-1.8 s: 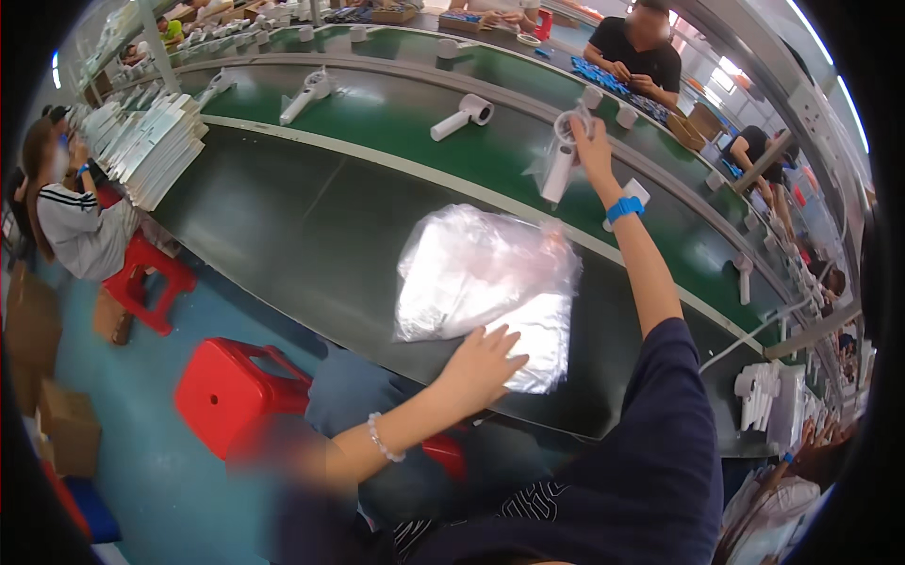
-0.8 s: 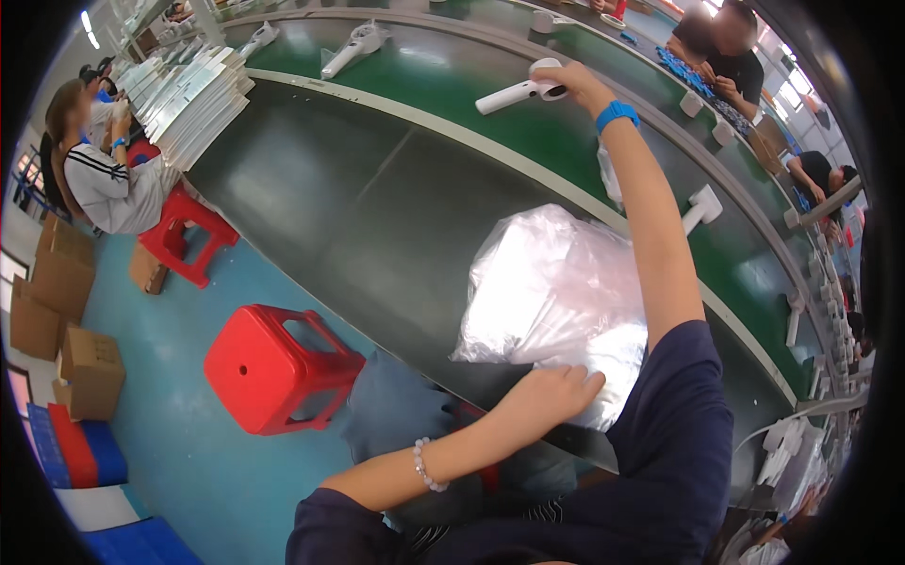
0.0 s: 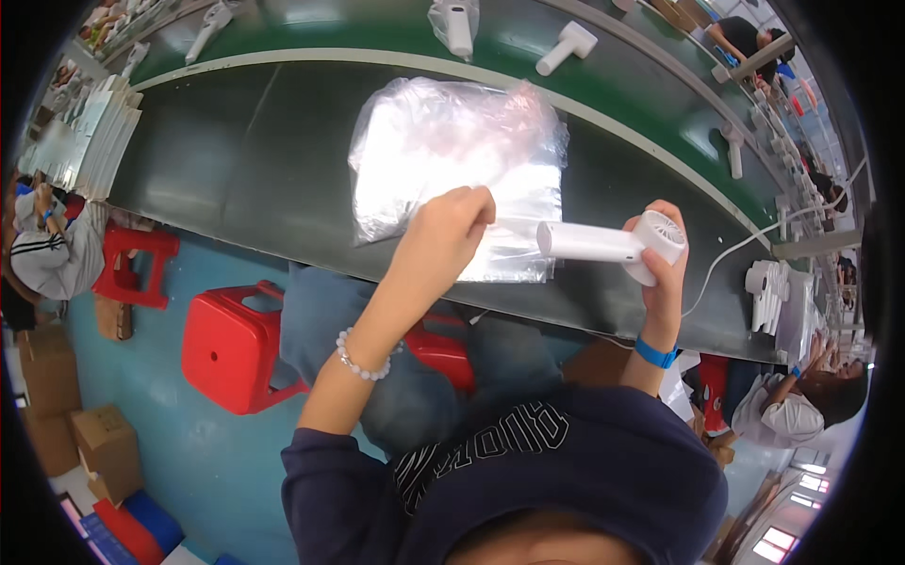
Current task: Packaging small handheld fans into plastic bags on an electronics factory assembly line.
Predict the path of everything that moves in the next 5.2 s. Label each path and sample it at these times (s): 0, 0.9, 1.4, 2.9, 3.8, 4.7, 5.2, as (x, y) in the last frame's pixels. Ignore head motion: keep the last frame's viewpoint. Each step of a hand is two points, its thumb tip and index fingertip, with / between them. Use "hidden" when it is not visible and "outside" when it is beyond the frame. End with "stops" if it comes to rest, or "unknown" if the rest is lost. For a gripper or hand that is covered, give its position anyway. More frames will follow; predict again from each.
white handheld fan: (615, 244) (588, 247) (561, 254) (648, 174) (531, 27) stops
white handheld fan: (568, 47) (568, 47) (568, 47) (568, 47) (568, 47) (414, 26) (416, 25)
small clear plastic bag: (509, 240) (522, 260) (486, 249) (636, 172) (524, 29) stops
left hand: (479, 221)/(483, 217) (507, 247)/(533, 210) (538, 273)/(568, 213) (565, 246)/(590, 228) (541, 259)/(532, 227) (530, 262)/(526, 228) (503, 268)/(517, 212)
right hand: (644, 245)/(644, 201) (596, 242)/(633, 208) (585, 264)/(593, 212) (624, 172)/(675, 161) outside outside (400, 13)/outside

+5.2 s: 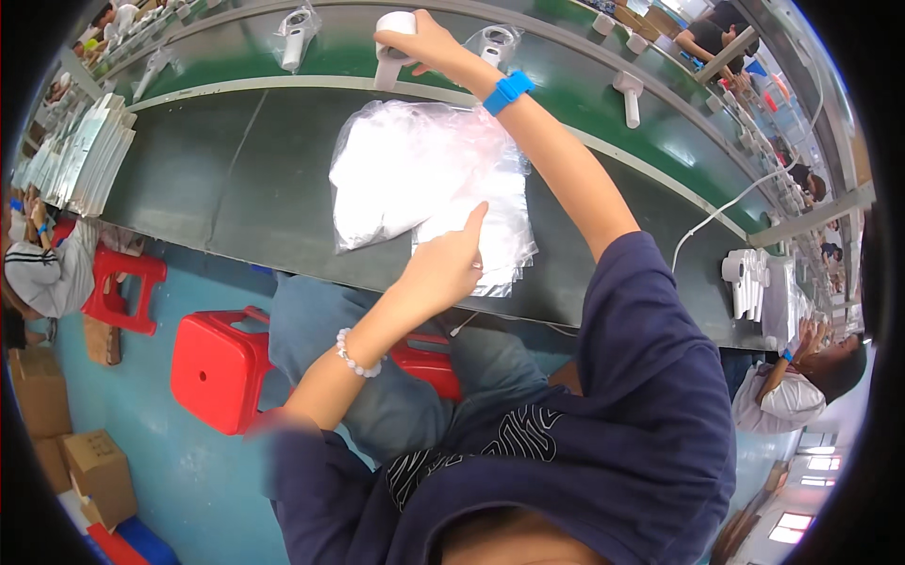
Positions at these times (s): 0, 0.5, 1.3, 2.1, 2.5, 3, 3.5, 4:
white handheld fan: (393, 45) (594, 143) (588, 256) (554, 238) (557, 222) (547, 230) (592, 150) (581, 87)
small clear plastic bag: hidden (512, 244) (528, 241) (531, 223) (533, 214) (534, 225) (585, 151) (578, 88)
left hand: (479, 269)/(490, 215) (490, 230)/(484, 232) (516, 260)/(545, 212) (541, 284)/(575, 223) (546, 272)/(585, 234) (547, 260)/(561, 196) (504, 270)/(528, 227) (482, 270)/(493, 264)
right hand: (380, 36)/(408, 19) (650, 166)/(631, 123) (618, 258)/(620, 230) (555, 247)/(580, 203) (575, 241)/(593, 198) (546, 261)/(584, 211) (606, 131)/(612, 108) (602, 57)/(599, 64)

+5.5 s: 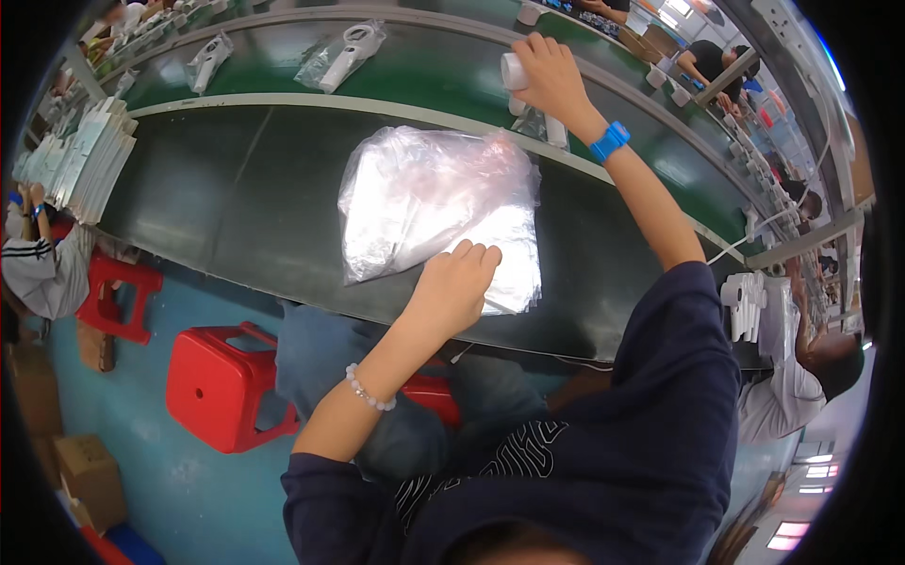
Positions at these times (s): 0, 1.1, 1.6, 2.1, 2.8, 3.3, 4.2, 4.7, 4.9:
white handheld fan: (518, 79) (606, 198) (578, 264) (573, 285) (571, 288) (568, 285) (594, 122) (575, 108) (575, 108)
small clear plastic bag: hidden hidden (521, 277) (506, 293) (548, 278) (567, 280) (593, 123) (576, 110) (576, 110)
left hand: (472, 282)/(488, 268) (468, 261)/(472, 258) (487, 269)/(508, 233) (519, 304)/(542, 261) (529, 312)/(563, 261) (542, 312)/(564, 255) (501, 310)/(510, 278) (493, 313)/(510, 283) (492, 303)/(510, 279)
right hand: (519, 86)/(518, 52) (621, 209)/(584, 207) (617, 263)/(595, 218) (570, 278)/(579, 244) (534, 301)/(560, 235) (530, 319)/(572, 249) (603, 105)/(599, 113) (577, 135)/(588, 124) (556, 164)/(559, 147)

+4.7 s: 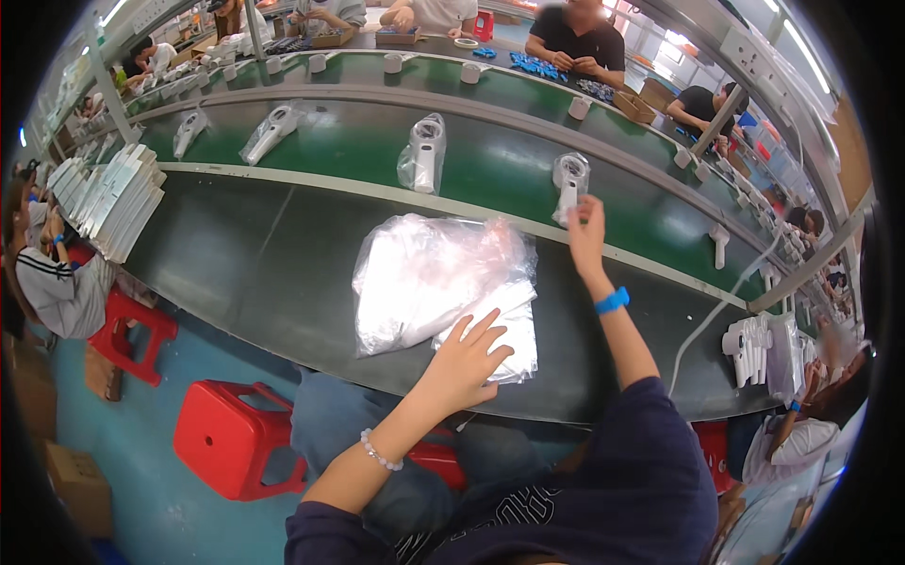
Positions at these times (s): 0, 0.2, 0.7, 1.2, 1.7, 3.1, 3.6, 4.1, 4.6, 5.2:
small clear plastic bag: hidden hidden hidden hidden hidden hidden hidden (514, 333) (527, 323) (528, 315)
left hand: (493, 381)/(508, 354) (492, 372)/(508, 350) (484, 354)/(500, 338) (503, 357)/(506, 328) (483, 338)/(479, 315) (504, 365)/(507, 364) (514, 354)/(508, 326) (517, 373)/(517, 352) (515, 355)/(518, 345) (508, 356)/(519, 344)
right hand: (571, 208)/(582, 195) (551, 238)/(554, 222) (519, 284)/(522, 260) (522, 299)/(526, 293) (520, 310)/(514, 284) (527, 275)/(520, 259) (529, 273)/(521, 258) (528, 272)/(520, 257) (543, 261)/(535, 243) (642, 221)/(652, 212)

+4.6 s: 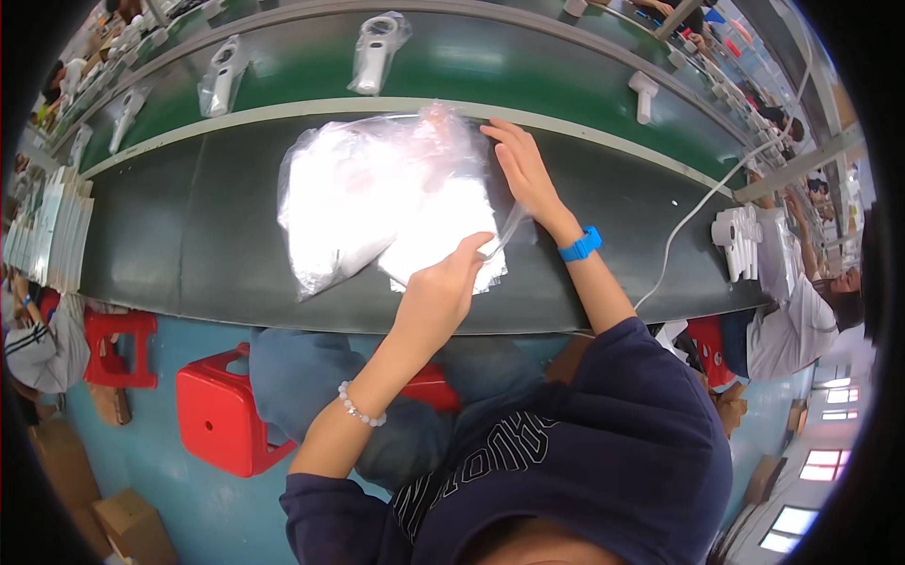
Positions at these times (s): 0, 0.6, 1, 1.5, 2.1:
white handheld fan: (643, 95) (643, 95) (626, 82) (592, 101) (509, 286)
left hand: (480, 265)/(481, 253) (472, 267)/(482, 252) (489, 276)/(499, 249) (466, 253)/(477, 230) (483, 257)/(482, 219)
right hand: (499, 150)/(486, 131) (611, 100)/(622, 91) (618, 102)/(620, 96) (635, 110)/(639, 103) (591, 135)/(585, 124)

